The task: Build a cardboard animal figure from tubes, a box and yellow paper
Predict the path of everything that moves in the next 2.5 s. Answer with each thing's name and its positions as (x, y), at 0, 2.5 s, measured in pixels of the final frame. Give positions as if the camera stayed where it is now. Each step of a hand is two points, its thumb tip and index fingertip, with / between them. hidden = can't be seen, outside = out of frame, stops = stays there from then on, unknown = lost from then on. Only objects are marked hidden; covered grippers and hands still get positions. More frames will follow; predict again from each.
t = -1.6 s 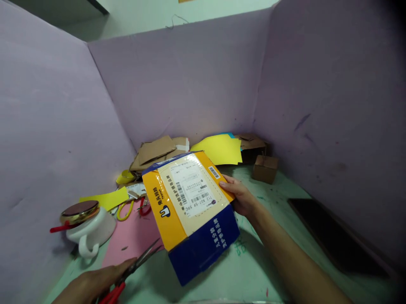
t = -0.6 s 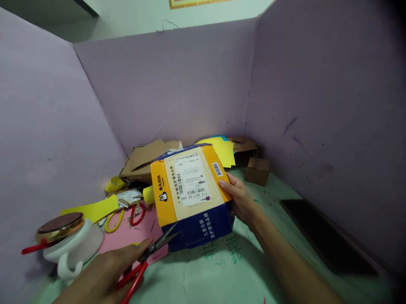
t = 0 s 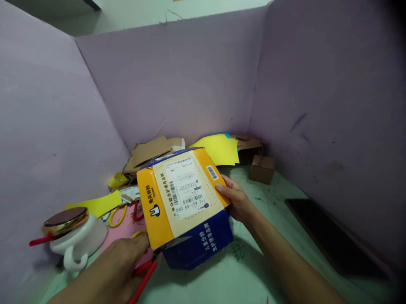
scissors with red and yellow handles: (151, 260) (146, 268)
left hand: (155, 261)/(173, 245) (159, 243)/(183, 227)

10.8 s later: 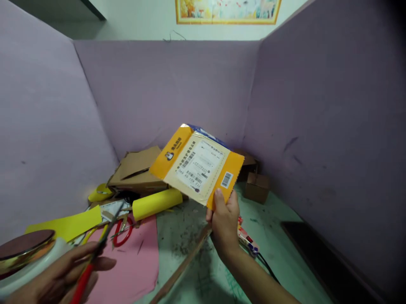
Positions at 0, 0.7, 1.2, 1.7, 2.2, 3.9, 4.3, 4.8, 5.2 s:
orange printed cardboard box panel: (198, 166) (181, 180) (179, 242) (183, 252) (206, 275) (231, 271) (226, 276) (222, 274) (217, 274)
scissors with red and yellow handles: hidden hidden (131, 237) (130, 247) (132, 285) hidden hidden hidden hidden
blue cardboard flap with 2041 label: hidden hidden (182, 189) (185, 194) (190, 210) (195, 213) (188, 221) (187, 220) (187, 217)
right hand: (216, 185)/(217, 189) (206, 191)/(208, 186) (212, 253)/(204, 236) (210, 252)/(204, 239) (222, 227)/(218, 215) (226, 219)/(217, 185) (222, 224)/(211, 190) (223, 224)/(211, 190) (219, 223)/(208, 192)

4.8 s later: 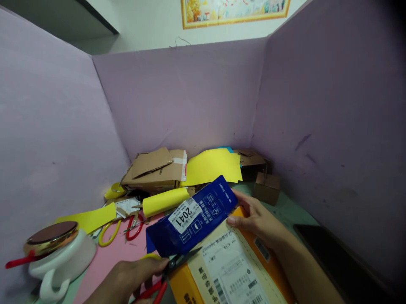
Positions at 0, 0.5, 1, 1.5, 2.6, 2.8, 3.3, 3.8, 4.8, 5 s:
orange printed cardboard box panel: (227, 270) (222, 269) (217, 269) (212, 271) (207, 275) (206, 276) (210, 275) (208, 279) (209, 281) (211, 281)
scissors with red and yellow handles: hidden hidden (165, 263) (165, 261) (166, 262) (170, 258) (172, 263) (172, 264) (183, 256) (184, 256)
blue cardboard flap with 2041 label: (193, 216) (192, 213) (191, 215) (189, 214) (182, 218) (183, 217) (181, 221) (181, 222) (177, 223) (176, 223)
right hand: (228, 222)/(217, 188) (224, 220)/(213, 190) (222, 225)/(211, 190) (218, 228)/(209, 194) (211, 234)/(203, 202) (210, 237)/(202, 204) (210, 237)/(200, 205) (207, 240)/(199, 206) (205, 243)/(198, 208) (206, 245)/(199, 210)

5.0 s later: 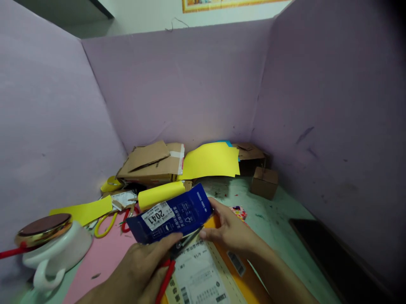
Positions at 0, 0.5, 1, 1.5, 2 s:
orange printed cardboard box panel: (202, 274) (198, 279) (211, 268) (203, 260) (146, 255)
scissors with red and yellow handles: (174, 250) (181, 241) (169, 220) (162, 215) (166, 212)
blue cardboard flap with 2041 label: (171, 216) (169, 214) (170, 204) stops
left hand: (164, 262)/(183, 235) (172, 248)/(190, 226) (161, 226)/(168, 213) (154, 213)/(156, 210) (142, 229)/(148, 229)
right hand: (198, 238)/(192, 204) (193, 244)/(189, 204) (210, 240)/(206, 222) (210, 217)/(210, 206) (198, 197)/(202, 192)

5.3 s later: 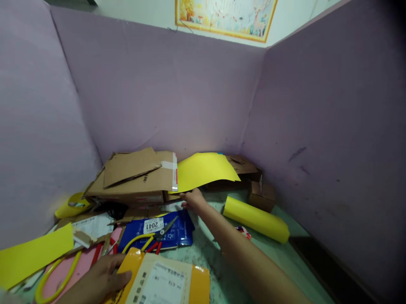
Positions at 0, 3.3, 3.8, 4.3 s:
orange printed cardboard box panel: (162, 283) hidden (201, 245) (201, 283)
colorful patterned glue gun: (242, 233) (207, 205) (217, 206) (217, 206)
right hand: (179, 192)/(181, 191) (212, 218)/(215, 214) (224, 286)/(210, 258) (227, 283)/(211, 259)

